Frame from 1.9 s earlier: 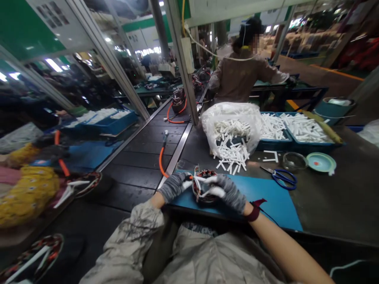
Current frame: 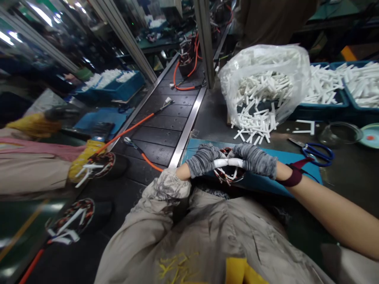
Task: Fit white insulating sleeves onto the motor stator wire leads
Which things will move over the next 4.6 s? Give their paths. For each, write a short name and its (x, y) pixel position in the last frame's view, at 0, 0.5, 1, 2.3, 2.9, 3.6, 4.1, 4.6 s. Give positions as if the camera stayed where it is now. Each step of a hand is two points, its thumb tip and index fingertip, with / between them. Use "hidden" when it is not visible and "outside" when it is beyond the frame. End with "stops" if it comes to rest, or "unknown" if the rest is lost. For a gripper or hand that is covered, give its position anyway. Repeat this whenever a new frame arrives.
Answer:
copper-wound motor stator with orange cable: (229, 166) (233, 165) (225, 158) (222, 154) stops
left hand: (227, 161)/(225, 160) (246, 160)/(236, 154) (232, 175)/(225, 146) (220, 167)/(223, 158) (225, 164)/(227, 152) (227, 165)/(233, 156) stops
right hand: (225, 162)/(227, 162) (244, 156)/(244, 152) (253, 146)/(253, 143) (234, 156)/(229, 154) (293, 151)/(299, 156) (257, 165)/(257, 162) (244, 166)/(239, 165) unknown

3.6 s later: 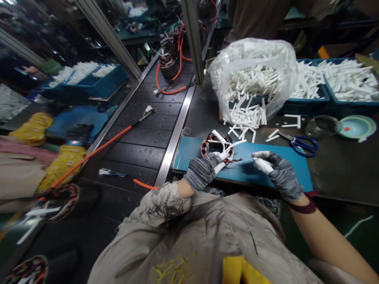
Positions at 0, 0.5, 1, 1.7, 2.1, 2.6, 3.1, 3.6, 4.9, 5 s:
white insulating sleeve: (290, 125) (290, 125) (290, 125) (290, 125) (290, 125) (290, 125) hidden hidden (234, 163) (231, 164)
right hand: (252, 160)/(251, 157) (239, 163)/(234, 162) unknown

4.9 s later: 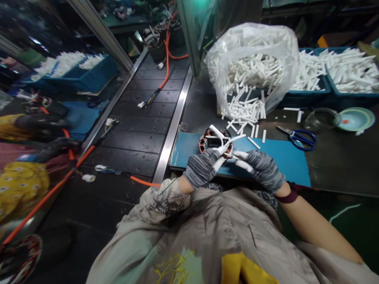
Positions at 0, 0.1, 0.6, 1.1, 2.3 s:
copper-wound motor stator with orange cable: (216, 145) (216, 145) (216, 146) (217, 146) (117, 154)
white insulating sleeve: (233, 159) (230, 160) (229, 160) (227, 163) hidden
left hand: (222, 156)/(225, 147) (223, 157)/(225, 147) (221, 157)/(226, 150) (218, 160)/(224, 147) (130, 154)/(117, 156)
right hand: (237, 160)/(232, 155) (234, 159)/(228, 158) (232, 157)/(227, 163) (232, 148)/(225, 165) (267, 160)/(261, 157)

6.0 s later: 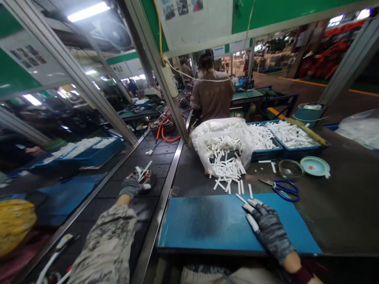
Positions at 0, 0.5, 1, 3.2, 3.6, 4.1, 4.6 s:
copper-wound motor stator with orange cable: hidden (170, 202) (183, 208) (179, 208) (178, 208) (177, 209) (164, 213)
white insulating sleeve: (243, 200) (249, 213) (224, 214) (204, 208) (204, 209) (204, 207) (188, 206)
right hand: (250, 214)/(243, 206) (252, 216)/(252, 211) (222, 215)/(221, 208) (206, 192)/(205, 182) (189, 199)/(192, 200) (209, 196)/(209, 183) (247, 234)/(238, 226)

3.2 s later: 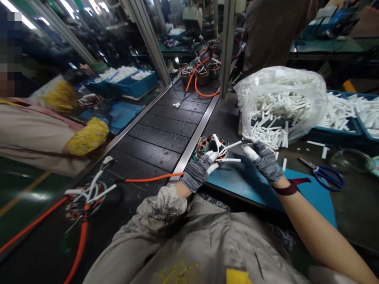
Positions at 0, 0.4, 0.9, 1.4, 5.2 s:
copper-wound motor stator with orange cable: (211, 151) (210, 149) (204, 157) (197, 159) (122, 167)
white insulating sleeve: (232, 160) (232, 161) (231, 160) (216, 154) hidden
left hand: (215, 163)/(217, 153) (217, 163)/(221, 154) (219, 166)/(218, 150) (207, 159)/(202, 149) (190, 108)/(185, 106)
right hand: (244, 147)/(240, 139) (226, 147)/(224, 150) (246, 151)/(245, 141) (266, 193)/(257, 184) (289, 199)/(283, 188)

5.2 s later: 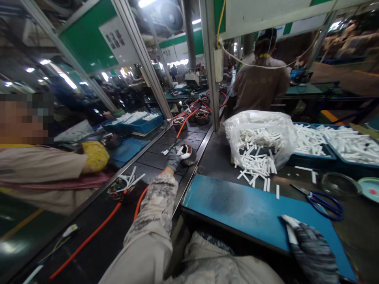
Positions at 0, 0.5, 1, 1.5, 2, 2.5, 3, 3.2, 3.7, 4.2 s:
copper-wound motor stator with orange cable: (187, 155) (208, 193) (229, 196) (229, 196) (228, 198) (228, 198) (230, 199) (229, 197) (226, 191) (225, 191)
left hand: (187, 143)/(184, 140) (209, 206)/(212, 188) (221, 187)/(229, 178) (229, 191)/(228, 188) (227, 192)/(225, 189) unknown
right hand: (293, 232)/(284, 219) (278, 220)/(273, 210) (249, 202)/(244, 188) (238, 193)/(232, 189) unknown

